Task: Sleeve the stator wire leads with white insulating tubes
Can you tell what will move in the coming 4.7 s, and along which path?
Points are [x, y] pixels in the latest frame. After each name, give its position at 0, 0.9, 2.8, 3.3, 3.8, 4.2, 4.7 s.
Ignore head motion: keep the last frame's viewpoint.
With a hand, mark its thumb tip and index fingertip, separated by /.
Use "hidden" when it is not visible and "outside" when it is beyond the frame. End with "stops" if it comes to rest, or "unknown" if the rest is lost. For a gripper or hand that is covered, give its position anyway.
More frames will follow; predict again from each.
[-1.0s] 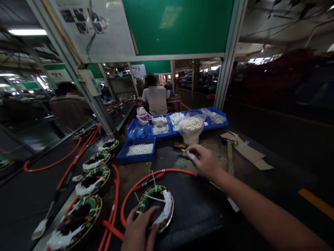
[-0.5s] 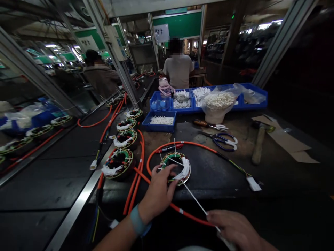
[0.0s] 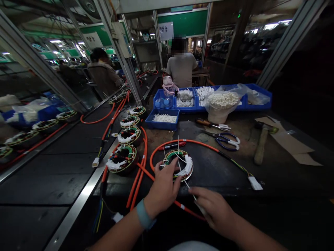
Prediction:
thin white tie: [189, 188] [184, 185] [174, 164] [174, 164] [175, 164] hidden hidden
thin white tie: hidden hidden hidden hidden [214, 127] [198, 196] [195, 195]
left hand: [179, 177]/[180, 159] [179, 182]/[186, 177] [179, 182]/[178, 176] unknown
right hand: [203, 208]/[193, 206] [190, 192]/[187, 185] [179, 165]/[178, 164] [221, 105]/[222, 104] [217, 130]/[212, 126] [231, 245]/[219, 232] [222, 239]/[211, 233]

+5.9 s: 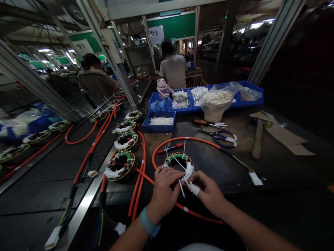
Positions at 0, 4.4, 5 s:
stator with bundled white sleeves and orange cable: [179, 170] [172, 162] hidden
thin white tie: [182, 188] hidden [173, 169]
right hand: [191, 188]/[190, 186] [176, 174]/[181, 170] [218, 137]/[213, 132]

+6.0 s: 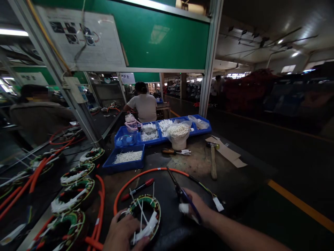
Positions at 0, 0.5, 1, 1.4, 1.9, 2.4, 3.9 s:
stator with bundled white sleeves and orange cable: [144, 219] [145, 223] stops
blue-handled scissors: [183, 197] [194, 223] [174, 216] [181, 208] [171, 202] [165, 203] [166, 226]
left hand: [147, 238]/[142, 233] [149, 233]/[151, 223] [147, 219]/[146, 217] [155, 199]/[155, 184] [132, 202]/[133, 186] [124, 199]/[128, 199] [135, 220]/[135, 231]
right hand: [179, 202]/[177, 186] [195, 215]/[181, 210] [177, 207]/[173, 209] [182, 200]/[175, 197] [173, 195]/[166, 193] [166, 195]/[161, 194] [173, 219]/[170, 223]

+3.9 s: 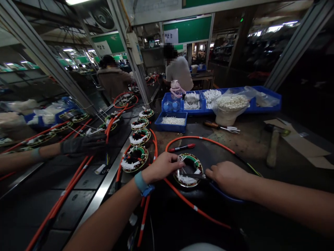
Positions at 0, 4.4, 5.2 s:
stator with bundled white sleeves and orange cable: [188, 170] [161, 147] [159, 145]
blue-handled scissors: [209, 179] [233, 140] [233, 140]
left hand: [187, 164]/[184, 171] [163, 147]/[161, 147] [93, 178]/[88, 170]

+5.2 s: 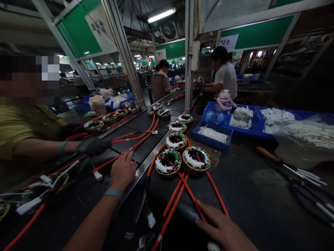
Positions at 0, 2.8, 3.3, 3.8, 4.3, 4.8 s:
stator with protruding white sleeves and orange cable: hidden hidden hidden [218, 183] [248, 188] [241, 191]

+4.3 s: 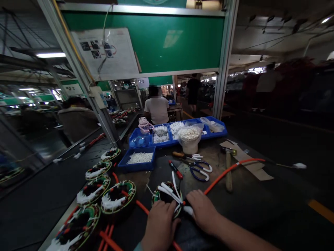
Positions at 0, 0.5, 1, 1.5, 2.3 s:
stator with protruding white sleeves and orange cable: [167, 198] [160, 206] stops
thin white tie: hidden hidden hidden [194, 145] [191, 154]
left hand: [174, 222]/[177, 206] [170, 224]/[169, 206] [167, 220]/[167, 205] [163, 218]/[166, 219] [163, 217]/[166, 218]
right hand: [188, 211]/[185, 206] [177, 208]/[174, 198] [170, 210]/[167, 214] [192, 148]/[188, 144] [192, 156]/[190, 153]

